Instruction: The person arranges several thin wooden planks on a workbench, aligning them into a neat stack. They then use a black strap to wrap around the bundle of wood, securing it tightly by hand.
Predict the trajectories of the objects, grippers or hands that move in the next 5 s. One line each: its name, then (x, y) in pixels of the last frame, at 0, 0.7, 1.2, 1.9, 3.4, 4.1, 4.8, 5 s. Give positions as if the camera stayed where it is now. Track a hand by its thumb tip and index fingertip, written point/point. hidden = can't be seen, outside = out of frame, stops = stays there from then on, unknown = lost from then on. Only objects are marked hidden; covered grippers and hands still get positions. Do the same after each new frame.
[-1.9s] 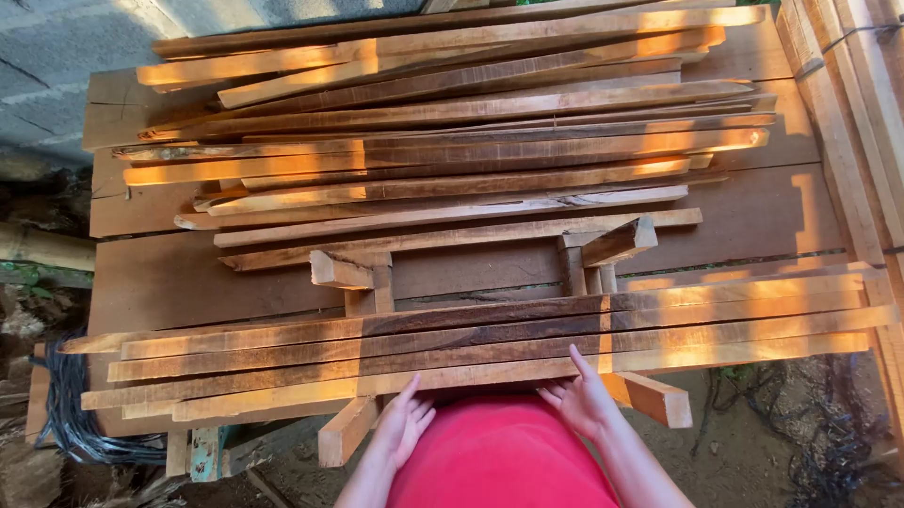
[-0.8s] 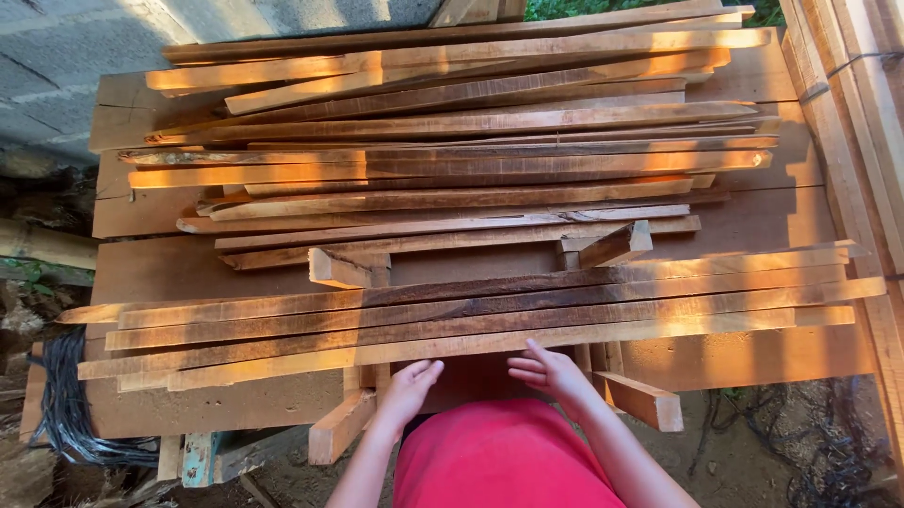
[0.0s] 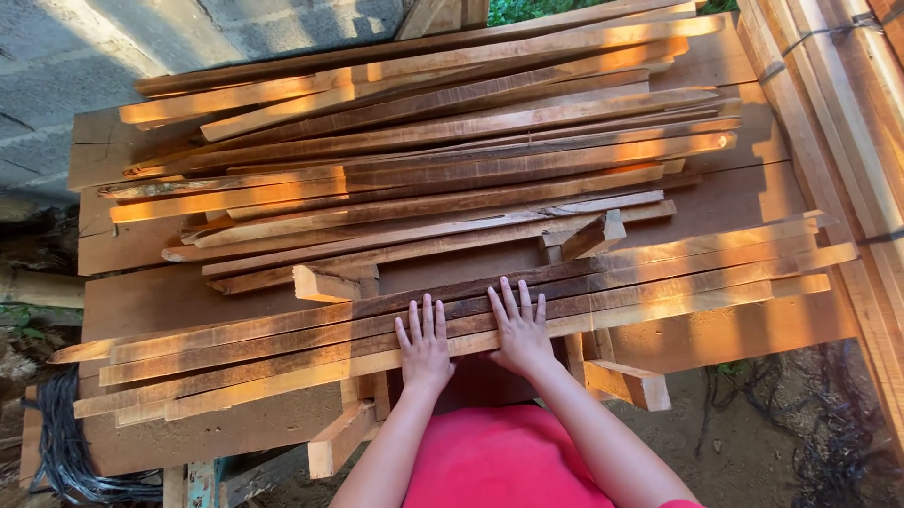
stack of thin wooden planks: (463, 319) (463, 317) (478, 312) (552, 291) (551, 294) (553, 290) (584, 288) (591, 282)
left hand: (447, 365)/(437, 304) (480, 348)/(445, 291) (635, 313)/(627, 286) (711, 300)/(704, 238) (713, 307)/(707, 242) (718, 306)/(691, 242) (709, 308)/(691, 245) (698, 308)/(691, 244)
right hand: (494, 357)/(493, 290) (480, 320)/(502, 276) (661, 294)/(672, 253) (720, 286)/(722, 238) (797, 224)/(808, 214) (738, 241)/(742, 224) (789, 234)/(781, 210) (781, 237)/(773, 211)

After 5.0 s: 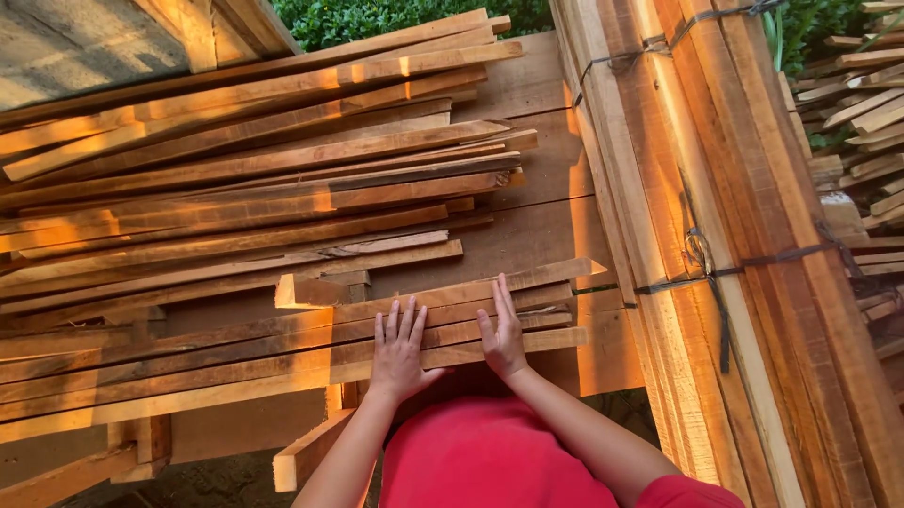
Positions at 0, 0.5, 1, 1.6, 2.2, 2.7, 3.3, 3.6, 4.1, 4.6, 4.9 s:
left hand: (440, 372)/(424, 308) (487, 366)/(480, 300) (490, 365)/(485, 299) (493, 367)/(483, 299) (470, 373)/(462, 304) (464, 373)/(457, 304) (465, 373)/(459, 306) (466, 374)/(458, 307) (465, 371)/(454, 304) (465, 369)/(440, 303) (457, 371)/(431, 306)
right hand: (479, 312)/(490, 281) (596, 270)/(625, 253) (598, 270)/(603, 260) (603, 274)/(588, 262) (567, 287)/(555, 273) (566, 283)/(553, 268) (567, 291)/(565, 287) (562, 285)/(557, 274) (562, 278)/(549, 265) (535, 287)/(536, 273) (522, 303)/(531, 308)

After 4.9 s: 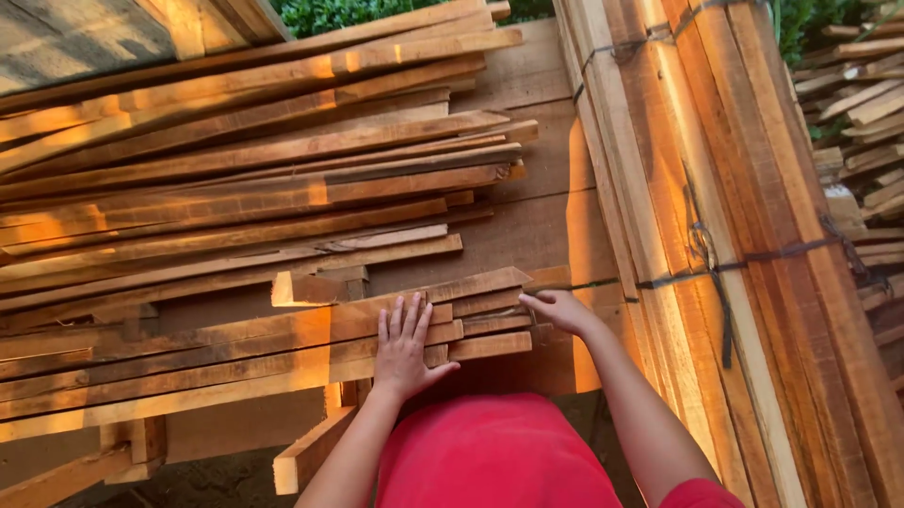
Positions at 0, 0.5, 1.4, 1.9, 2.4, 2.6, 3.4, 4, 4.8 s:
left hand: (456, 370)/(429, 305) (456, 370)/(431, 307) (480, 361)/(466, 301) (474, 363)/(462, 305) stops
right hand: (521, 301)/(530, 305) (496, 302)/(503, 306) (543, 309)/(542, 312) (536, 313)/(535, 309) (558, 307)/(566, 289) (557, 303)/(563, 287) (541, 298)/(541, 305) (557, 286)/(555, 294) (547, 311)/(553, 315)

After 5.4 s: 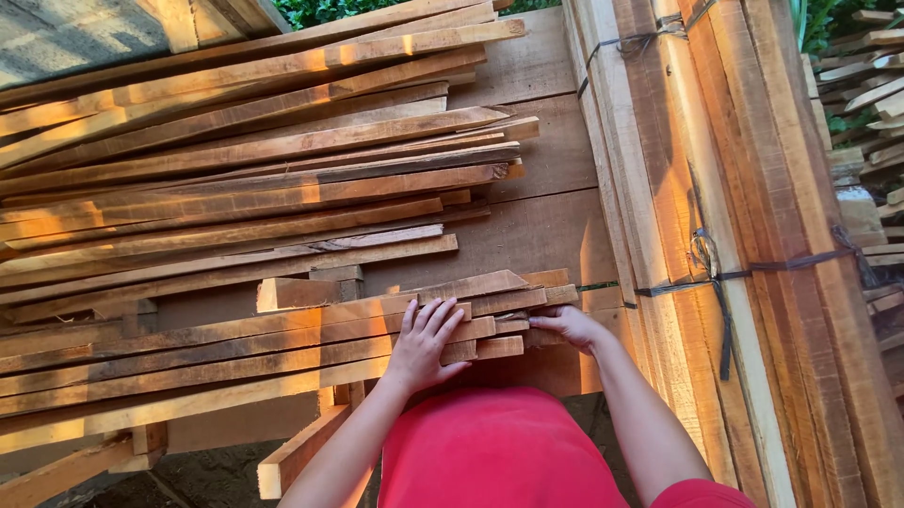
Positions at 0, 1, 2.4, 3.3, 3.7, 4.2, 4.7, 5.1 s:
left hand: (467, 364)/(462, 310) (468, 362)/(472, 311) (469, 364)/(469, 309) (475, 365)/(469, 312) (475, 365)/(472, 310) (473, 365)/(468, 310) (468, 366)/(466, 309) (443, 334)/(408, 285)
right hand: (534, 322)/(530, 315) (575, 315)/(574, 306) (567, 262)/(547, 262) (563, 326)/(557, 324) (579, 324)/(571, 322) (568, 273)/(570, 272) (540, 256)/(544, 249) (491, 277)/(495, 275)

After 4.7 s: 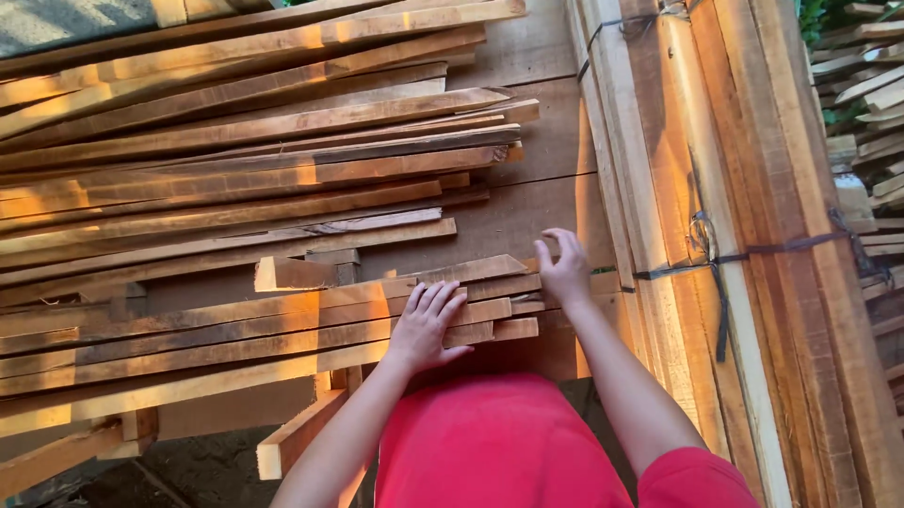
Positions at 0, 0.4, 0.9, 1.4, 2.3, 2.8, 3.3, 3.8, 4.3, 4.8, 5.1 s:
stack of thin wooden planks: (236, 343) (231, 341) (233, 337) (235, 339) (243, 335) (242, 340) (243, 341) (259, 347) (247, 343) stops
left hand: (466, 352)/(465, 295) (441, 320)/(406, 271) (463, 305)/(441, 263) (453, 284)/(445, 266) (468, 281)/(451, 271) (478, 346)/(455, 271) (472, 356)/(459, 275) (480, 353)/(464, 279) (478, 353)/(469, 283) stops
right hand: (538, 242)/(542, 235) (489, 264)/(493, 262) (528, 254)/(530, 252) (543, 241)/(533, 243) (537, 247)/(534, 243) (542, 275)/(556, 275) (526, 280)/(547, 274) (530, 288)/(548, 276) (529, 282)/(556, 270) (565, 273)/(583, 258) (550, 251)/(555, 251)

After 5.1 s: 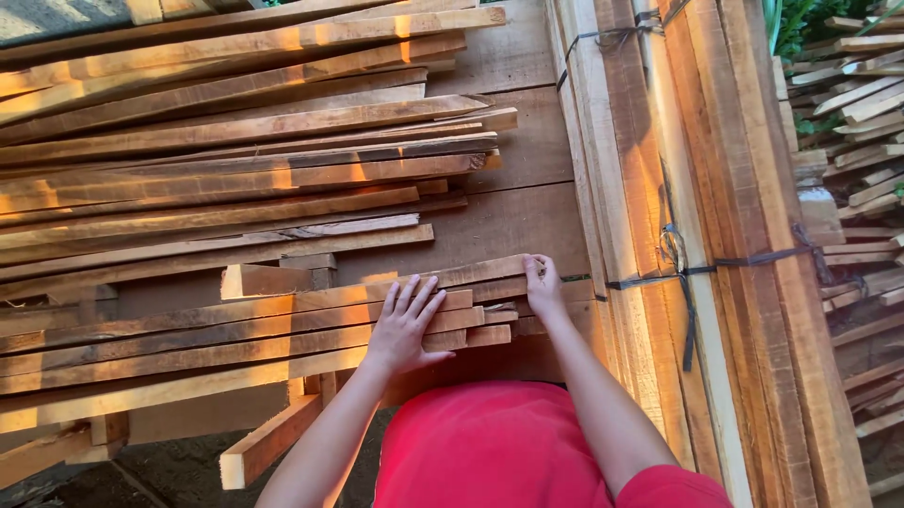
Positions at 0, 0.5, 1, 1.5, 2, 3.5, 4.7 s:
left hand: (450, 356)/(445, 291) (448, 356)/(443, 292) (448, 355)/(444, 296) (449, 353)/(444, 294) (449, 354)/(445, 294) (450, 355)/(445, 293) (427, 291)/(418, 274)
right hand: (525, 256)/(530, 256) (501, 321)/(504, 300) (527, 318)/(525, 297) (558, 251)/(555, 247) (529, 306)/(537, 303) (569, 273)/(558, 265) (526, 253)/(517, 244)

